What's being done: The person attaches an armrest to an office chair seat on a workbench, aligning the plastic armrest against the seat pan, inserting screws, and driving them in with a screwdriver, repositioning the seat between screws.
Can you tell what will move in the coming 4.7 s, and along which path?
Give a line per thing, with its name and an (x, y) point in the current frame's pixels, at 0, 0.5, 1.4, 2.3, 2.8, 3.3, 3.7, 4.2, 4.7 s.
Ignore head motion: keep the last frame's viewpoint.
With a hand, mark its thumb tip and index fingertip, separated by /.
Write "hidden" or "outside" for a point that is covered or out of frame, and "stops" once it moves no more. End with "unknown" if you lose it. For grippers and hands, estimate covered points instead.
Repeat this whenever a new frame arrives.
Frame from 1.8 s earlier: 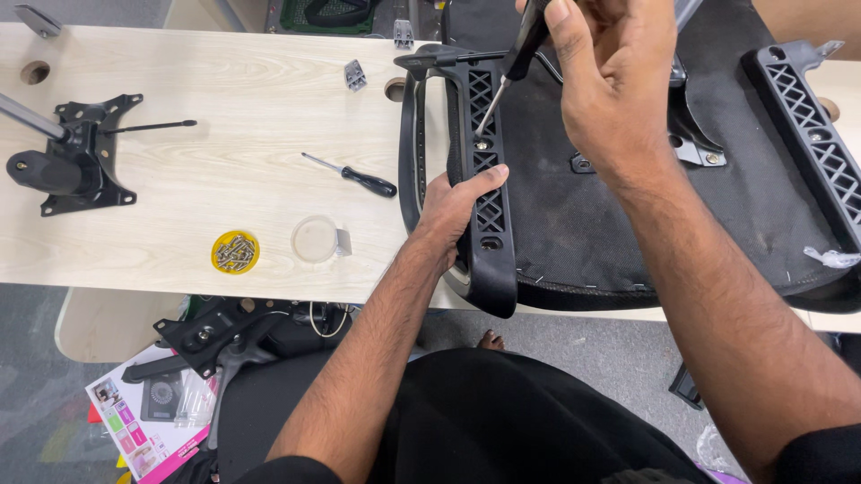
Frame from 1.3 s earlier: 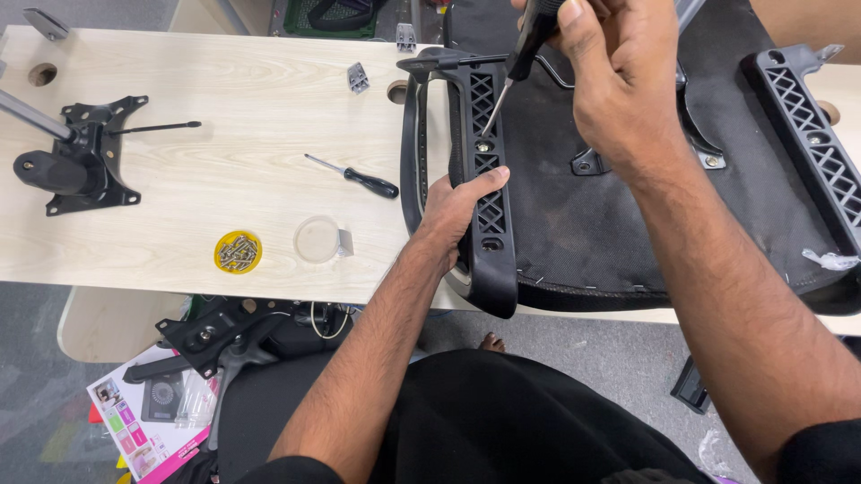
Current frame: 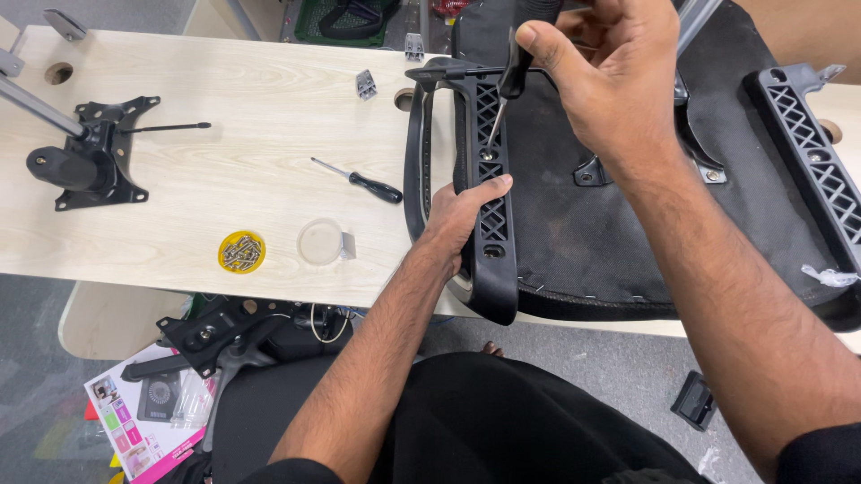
right hand: (527, 33)/(548, 13) (549, 34)/outside (557, 17)/outside (549, 24)/outside (551, 24)/outside (549, 21)/outside (544, 25)/outside (533, 22)/outside (517, 36)/outside

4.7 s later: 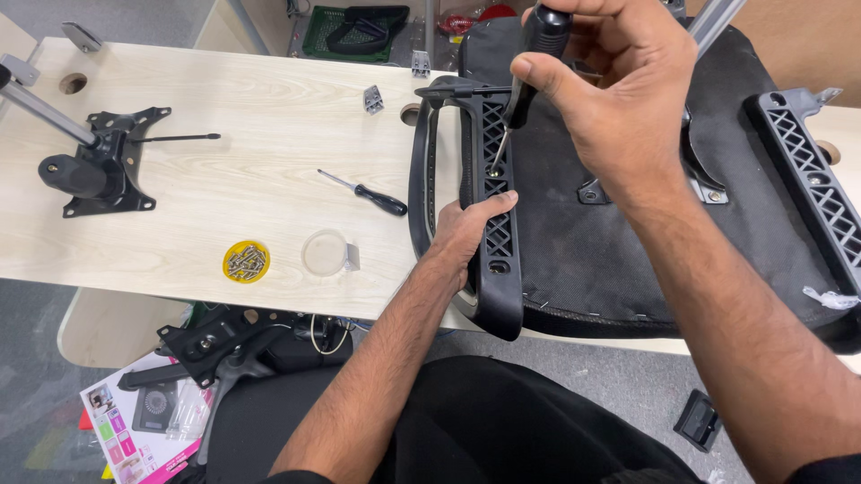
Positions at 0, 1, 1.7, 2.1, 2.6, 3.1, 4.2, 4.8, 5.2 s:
large black-handled screwdriver: (521, 100) (640, 76) (701, 165) (691, 164) (696, 167) (688, 173) (557, 177) (547, 158) (541, 142)
left hand: (509, 201)/(501, 214) (508, 204)/(498, 213) (513, 207)/(487, 213) (535, 193)/(463, 136) (521, 159)/(456, 107) (521, 155)/(458, 108) (525, 138)/(463, 98) (530, 128)/(466, 98) (501, 144)/(476, 143)
right hand: (525, 58)/(553, 15) (662, 20)/outside (683, 89)/(739, 75) (657, 67)/(696, 59) (667, 63)/(693, 52) (665, 69)/(698, 56) (541, 161)/(553, 104) (539, 123)/(548, 89) (528, 125)/(540, 92)

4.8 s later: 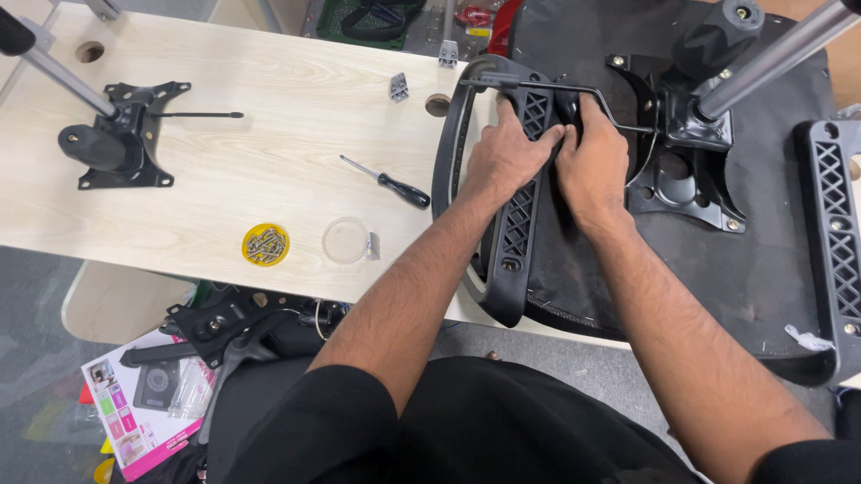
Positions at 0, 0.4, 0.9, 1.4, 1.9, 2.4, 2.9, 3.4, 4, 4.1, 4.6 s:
large black-handled screwdriver: (573, 161) (568, 144) (571, 164) (574, 141) stops
silver screw: hidden hidden hidden hidden hidden hidden hidden (421, 90) (583, 34) (568, 38) (529, 70)
left hand: (561, 131)/(496, 95) (531, 146)/(503, 142) (388, 196)/(388, 184) (245, 264)/(252, 258) (257, 246)/(260, 244) (260, 235)/(261, 235) (294, 167)/(297, 162) (408, 105)/(414, 94) (488, 103)/(497, 121) (490, 91)/(516, 117) (508, 99)/(515, 122)
right hand: (573, 127)/(585, 93) (561, 129)/(576, 95) (551, 144)/(539, 130) (308, 207)/(301, 200) (273, 242)/(267, 242) (270, 230)/(266, 233) (286, 155)/(295, 158) (408, 87)/(414, 75) (581, 22)/(586, 7) (573, 25)/(576, 13) (537, 55)/(538, 48)

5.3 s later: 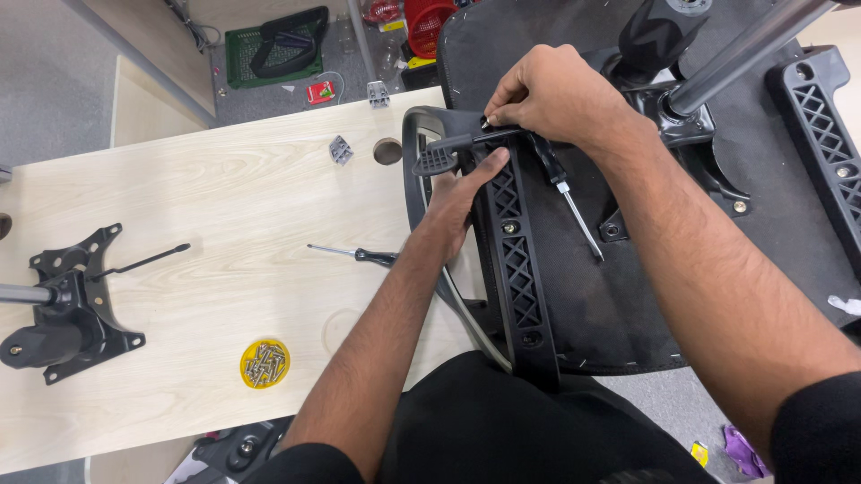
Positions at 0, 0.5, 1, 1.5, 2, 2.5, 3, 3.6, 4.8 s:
large black-handled screwdriver: (554, 171) (554, 171) (554, 171) (554, 171) (554, 171) (550, 176) (586, 189) (565, 36) (519, 19)
left hand: (503, 159)/(486, 163) (523, 166)/(496, 163) (520, 165)/(501, 163) (521, 164)/(502, 169) (518, 160)/(503, 165) (508, 149)/(500, 154) stops
right hand: (498, 116)/(495, 109) (494, 117)/(493, 111) (491, 120)/(492, 118) (489, 116)/(494, 112) (489, 114)/(492, 107) (541, 169)/(579, 133) (584, 208)/(585, 126) (576, 30)/outside (500, 32)/outside

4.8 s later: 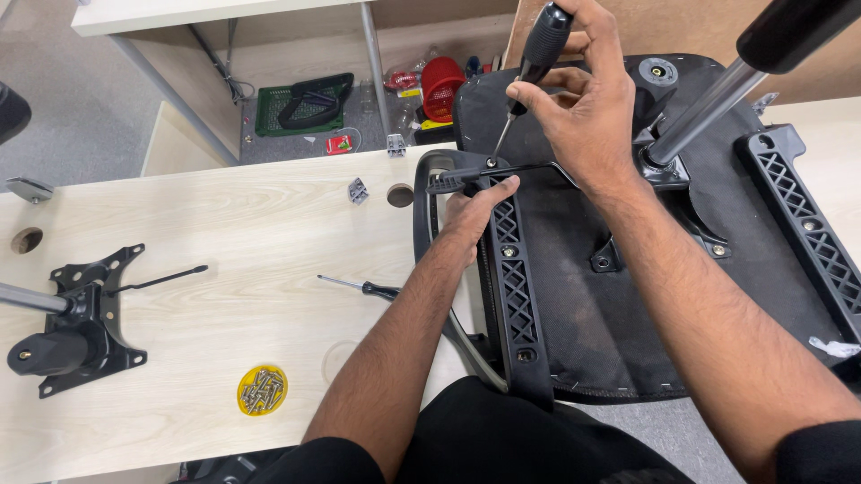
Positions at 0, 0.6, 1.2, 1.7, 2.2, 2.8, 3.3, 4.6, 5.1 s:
left hand: (514, 184)/(495, 191) (516, 184)/(491, 190) (515, 184)/(488, 191) (516, 183)/(487, 192) (517, 184)/(490, 191) (516, 185)/(498, 193) (516, 184)/(497, 194) (516, 187)/(495, 203) (497, 218)/(472, 248)
right hand: (514, 87)/(561, 22) (530, 98)/(571, 26) (519, 81)/(564, 28) (528, 76)/(563, 24) (525, 79)/(562, 34) (553, 63)/(569, 13) (538, 62)/(548, 17) (518, 69)/(550, 20) (524, 60)/outside

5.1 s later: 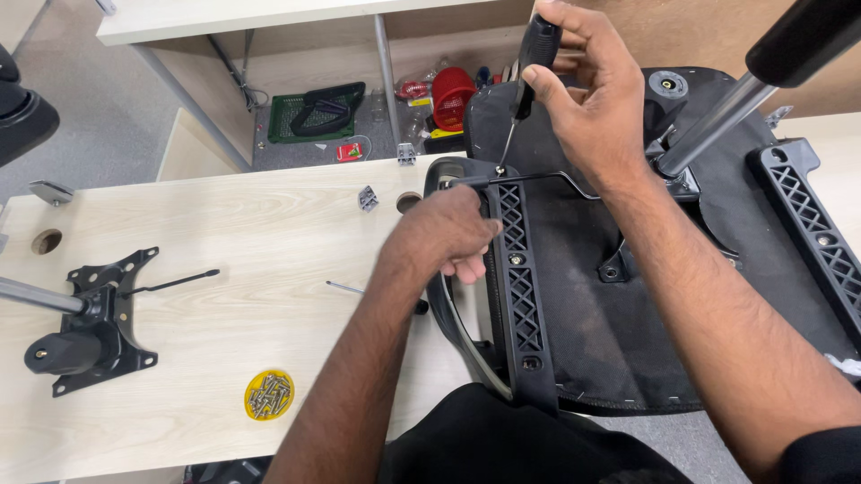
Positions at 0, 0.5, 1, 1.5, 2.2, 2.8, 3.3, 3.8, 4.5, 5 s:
large black-handled screwdriver: (527, 89) (532, 95) (532, 109) (522, 103) (532, 96) (532, 93) (526, 94) (523, 91) (522, 88) (514, 90)
left hand: (501, 227)/(475, 256) (539, 107)/(521, 86) (542, 126)/(530, 75) (531, 109)/(518, 58) (535, 110)/(535, 63) (535, 115)/(536, 58) (533, 109)/(531, 69) (530, 110)/(529, 79) (531, 98)/(525, 41) (521, 105)/(505, 29)
right hand: (526, 73)/(544, 15) (532, 87)/(555, 35) (528, 96)/(557, 53) (520, 83)/(540, 43) (527, 65)/(562, 28) (540, 74)/(567, 46) (526, 76)/(548, 40) (527, 69)/(544, 35) (545, 66)/(552, 33) (529, 74)/(538, 45)

